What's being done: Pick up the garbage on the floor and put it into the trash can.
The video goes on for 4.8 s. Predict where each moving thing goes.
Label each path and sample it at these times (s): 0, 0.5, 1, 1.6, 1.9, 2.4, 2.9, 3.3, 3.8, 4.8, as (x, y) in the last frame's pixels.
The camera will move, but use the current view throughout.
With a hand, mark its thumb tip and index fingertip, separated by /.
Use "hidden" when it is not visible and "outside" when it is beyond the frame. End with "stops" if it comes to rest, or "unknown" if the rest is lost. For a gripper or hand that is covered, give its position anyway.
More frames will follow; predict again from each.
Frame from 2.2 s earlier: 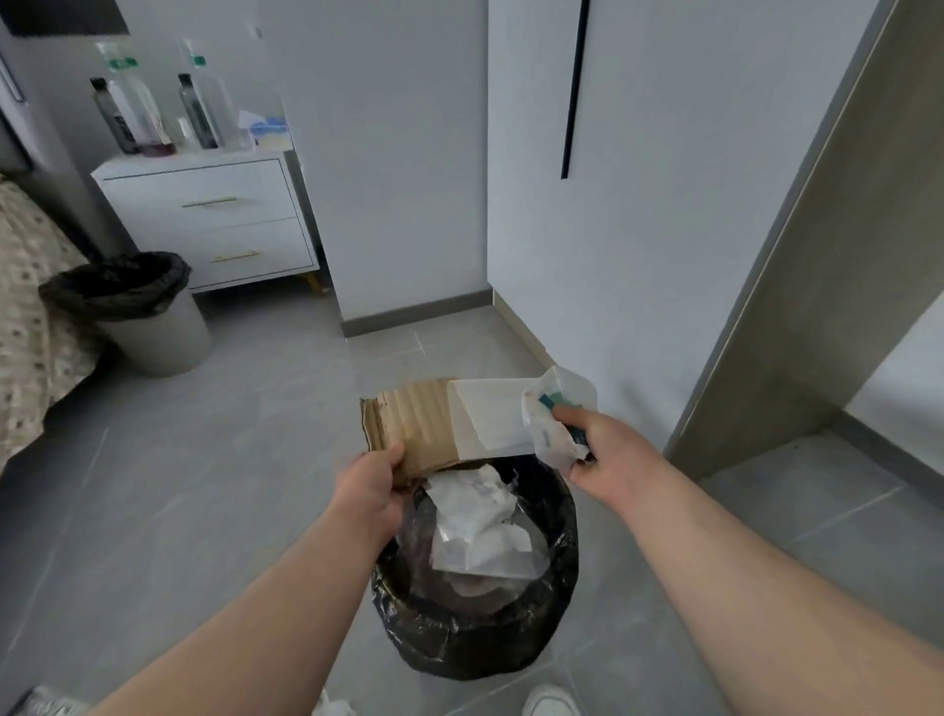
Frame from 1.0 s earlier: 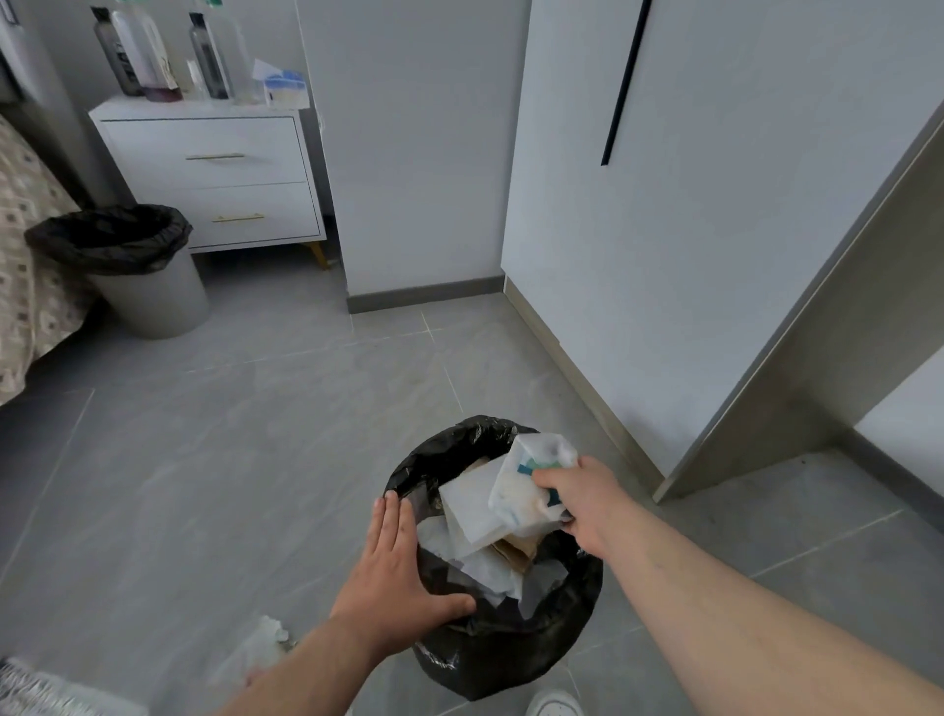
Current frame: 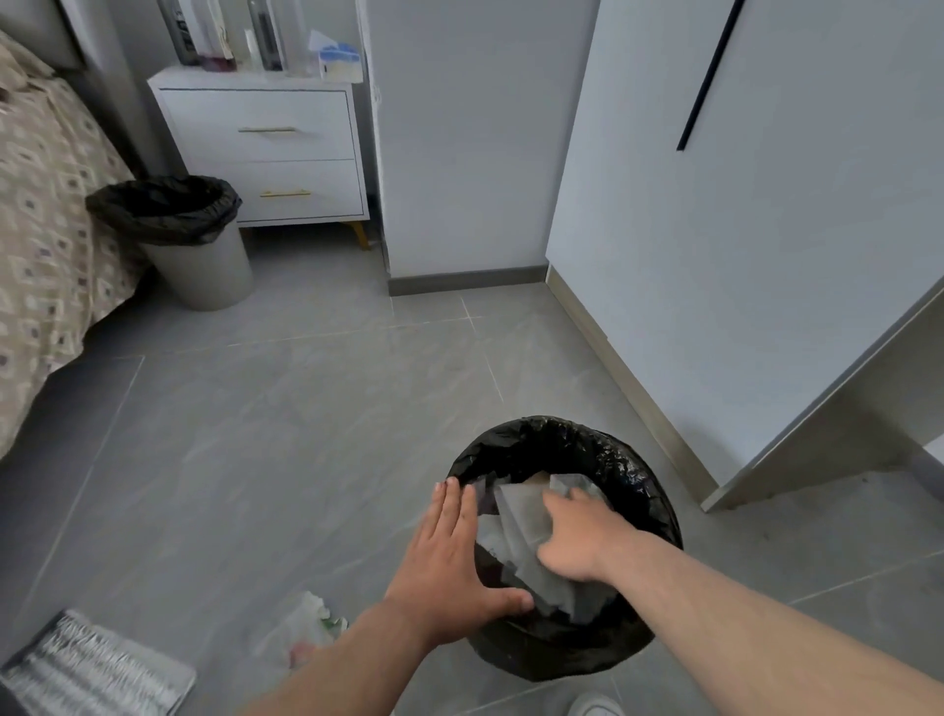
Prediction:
white and teal wrapper: (578, 490) (593, 512) (593, 512) (593, 512) (593, 512) (593, 512) (593, 512) (593, 512) hidden hidden
translucent plastic sheet: hidden (230, 692) (230, 692) (257, 692) (252, 686) (223, 630) (301, 527) (535, 503) (519, 495) (519, 495)
crumpled white tissue: hidden outside outside outside outside (316, 678) (449, 474) (618, 445) (574, 496) (579, 488)
blue and lime paper tags: hidden hidden hidden hidden hidden hidden outside hidden hidden (305, 698)
left hand: (531, 590)/(466, 471) (180, 608)/(159, 561) outside/(195, 651) outside/(241, 686) outside/(229, 699) (210, 625)/(202, 638) (282, 508)/(281, 500) (520, 499)/(509, 505) (524, 592)/(460, 494) outside/(198, 687)
right hand: (548, 548)/(543, 496) (350, 526)/(357, 485) (308, 666)/(330, 635) outside/(358, 675) (371, 699)/(368, 671) (338, 678)/(328, 680) (460, 490)/(466, 504) (649, 452)/(648, 464) (534, 555)/(537, 507) (312, 682)/(329, 671)

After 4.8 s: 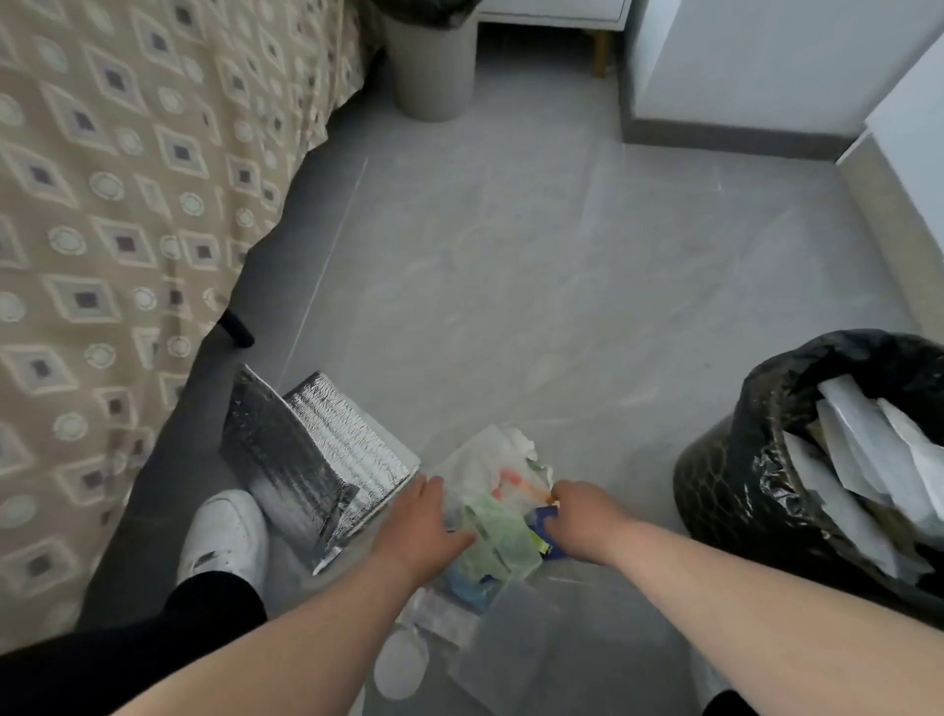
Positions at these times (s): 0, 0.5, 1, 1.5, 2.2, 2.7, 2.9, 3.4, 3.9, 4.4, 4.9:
green and blue plastic wrapper: (494, 549) (473, 539) (474, 520) (507, 434) (932, 521) (881, 527) stops
blue and lime paper tags: (546, 528) (539, 521) (547, 533) (659, 491) outside (920, 446) (868, 420) (874, 424) stops
clear zip bag: hidden hidden hidden (480, 526) (480, 526) (480, 526) (480, 526) (480, 526) (480, 526) (480, 526) (459, 498)
white and orange wrapper scraps: (516, 472) (516, 472) (516, 472) (516, 472) (516, 472) (516, 472) (516, 472) (516, 472) (516, 472) (535, 491) (529, 479)
left hand: (475, 529)/(438, 478) (444, 499)/(447, 486) (445, 500)/(455, 484) (472, 433)/(471, 418) outside/(933, 499) (914, 564)/(826, 396) (902, 562)/(822, 398) outside/(846, 396) (473, 545)/(424, 491) (466, 547)/(445, 473) (441, 517)/(434, 486)
right hand: (547, 516)/(552, 511) (523, 521)/(549, 498) (558, 530)/(558, 523) (655, 487)/(650, 478) outside outside (879, 492)/(871, 428) (836, 427)/(869, 369) (575, 441)/(569, 416) (532, 516)/(536, 444) (537, 499)/(525, 463)

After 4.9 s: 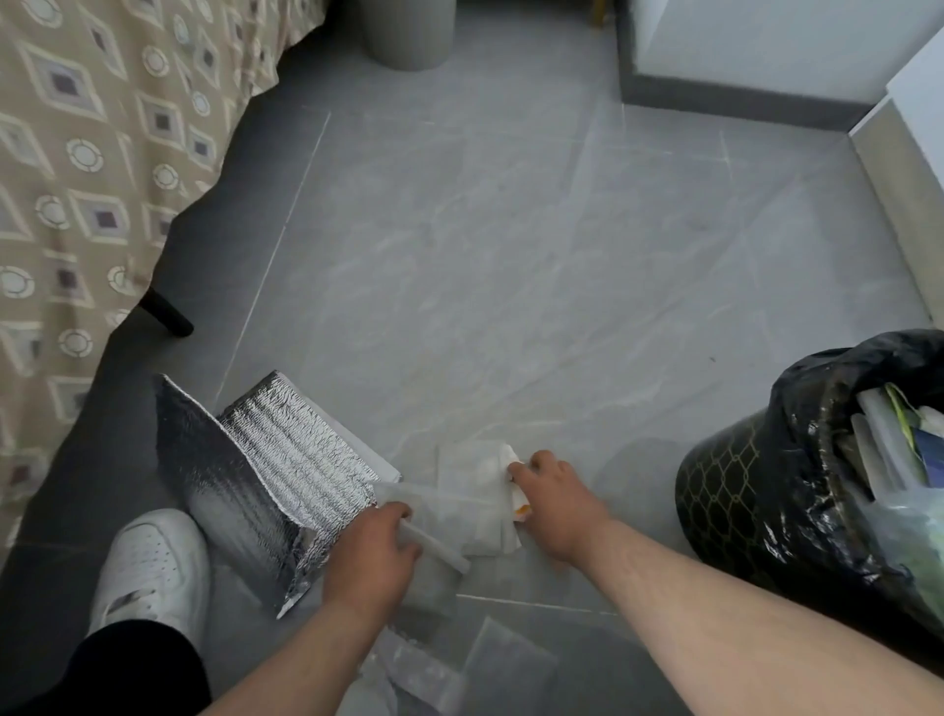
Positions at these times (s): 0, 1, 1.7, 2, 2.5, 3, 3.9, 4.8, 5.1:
clear zip bag: (435, 528) (631, 410) outside (880, 469) stops
white and orange wrapper scraps: (516, 490) (847, 394) outside outside outside hidden hidden hidden hidden
small clear plastic wrapper: (420, 672) (420, 672) (420, 672) (420, 672) (420, 672) (420, 672) (420, 672) (400, 626) (417, 586)
frosted plastic pouch: hidden (487, 492) (487, 492) (487, 492) (487, 492) (487, 492) (487, 492) (479, 529) (513, 485)
left hand: (415, 540)/(407, 501) (605, 461)/(598, 419) outside outside/(877, 431) outside/(868, 419) (820, 559)/(724, 465) (416, 667)/(346, 611) (399, 624)/(383, 612) (420, 574)/(397, 572)
right hand: (526, 514)/(512, 471) (908, 393)/(912, 384) outside outside (847, 536)/(847, 447) (904, 409)/(854, 370) (483, 518)/(491, 438) (494, 528)/(510, 486) (528, 478)/(535, 441)

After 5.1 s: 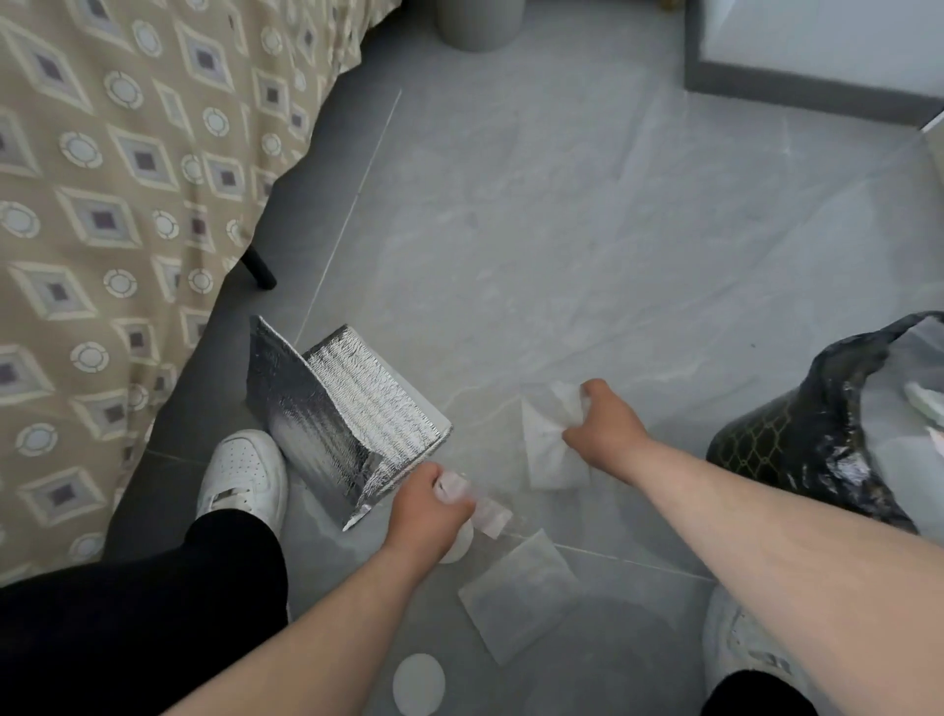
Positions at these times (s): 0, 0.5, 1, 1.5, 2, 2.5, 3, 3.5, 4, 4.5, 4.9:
small clear plastic wrapper: (472, 505) (638, 402) outside hidden hidden hidden hidden hidden hidden hidden hidden
frosted plastic pouch: (555, 438) (857, 318) outside outside (897, 434) outside stops
frosted plastic pouch: (519, 595) (519, 595) (519, 595) (519, 595) (519, 595) (519, 595) (519, 595) (504, 601) (573, 474) outside outside
white round pad: (419, 685) (419, 685) (419, 685) (419, 685) (419, 685) (419, 685) (419, 685) (429, 683) (487, 572) outside outside
left hand: (472, 501)/(452, 496) (639, 400)/(600, 391) outside outside outside/(883, 381) (713, 496)/(678, 455) (433, 665)/(431, 614) (420, 681)/(426, 640) (481, 566)/(470, 580) outside outside
right hand: (572, 430)/(579, 399) (908, 321)/(937, 248) outside outside (890, 492)/(892, 433) (848, 398)/(835, 354) (549, 571)/(549, 535) (518, 606)/(536, 529) (592, 486)/(604, 479) outside outside

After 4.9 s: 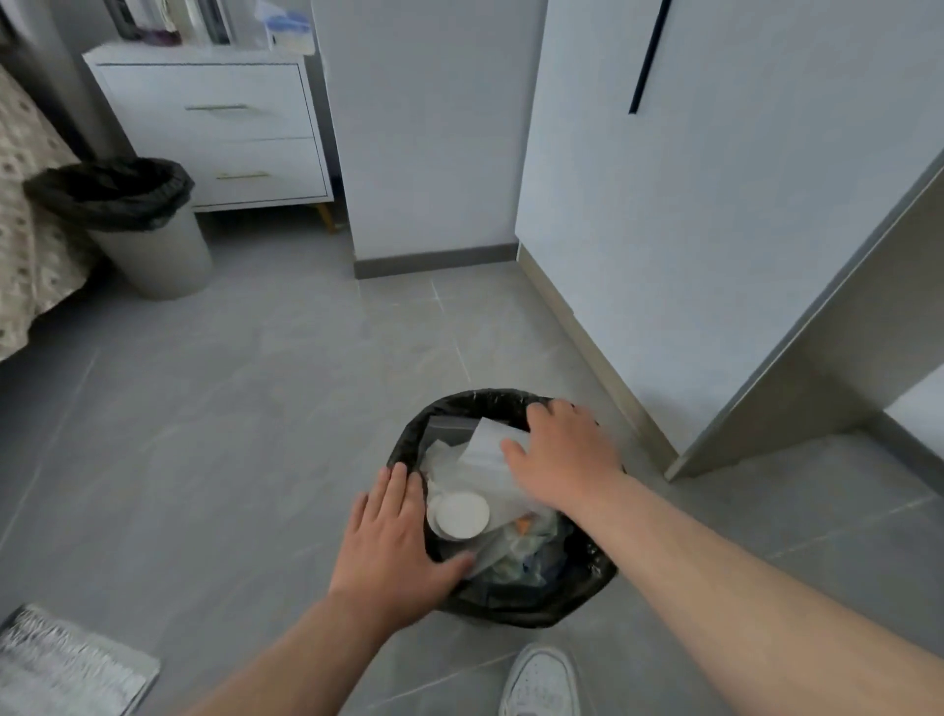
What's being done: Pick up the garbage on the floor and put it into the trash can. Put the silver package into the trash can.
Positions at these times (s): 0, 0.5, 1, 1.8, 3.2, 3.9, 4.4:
black patterned trash can with liner: (504, 509) (504, 509) (504, 509) (504, 509) (504, 509) (498, 522) (481, 521)
frosted plastic pouch: (499, 469) (481, 476) (525, 451) (525, 451) (525, 451) (525, 451) hidden
silver foil package: (71, 667) (71, 667) (71, 667) outside outside (424, 404) (491, 492)
left hand: (472, 535)/(414, 457) (469, 549)/(407, 458) outside outside outside (356, 419)/(359, 392) (518, 539)/(524, 470)
right hand: (504, 434)/(532, 415) (453, 516)/(488, 468) (203, 503)/(210, 476) (460, 421)/(486, 404) (224, 553)/(257, 517) (603, 519)/(591, 514) (599, 531)/(574, 506)

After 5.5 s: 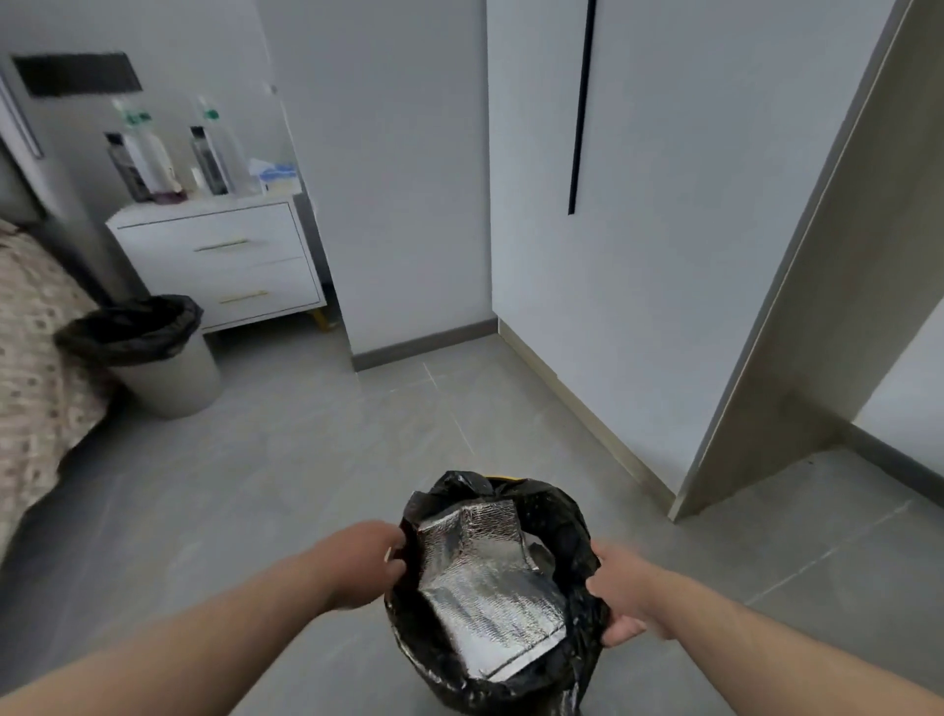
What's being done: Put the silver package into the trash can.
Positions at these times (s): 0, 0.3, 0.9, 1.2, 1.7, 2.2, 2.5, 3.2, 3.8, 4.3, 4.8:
black patterned trash can with liner: (494, 593) (479, 593) (421, 498) (380, 439) (353, 186) (765, 92) outside outside outside outside (883, 560)
left hand: (405, 556)/(403, 550) (360, 569)/(359, 588) (289, 452)/(277, 458) (121, 251)/(77, 248) unknown
right hand: (586, 593)/(563, 572) (552, 553)/(517, 528) (469, 408)/(469, 417) (432, 221)/(425, 221) unknown

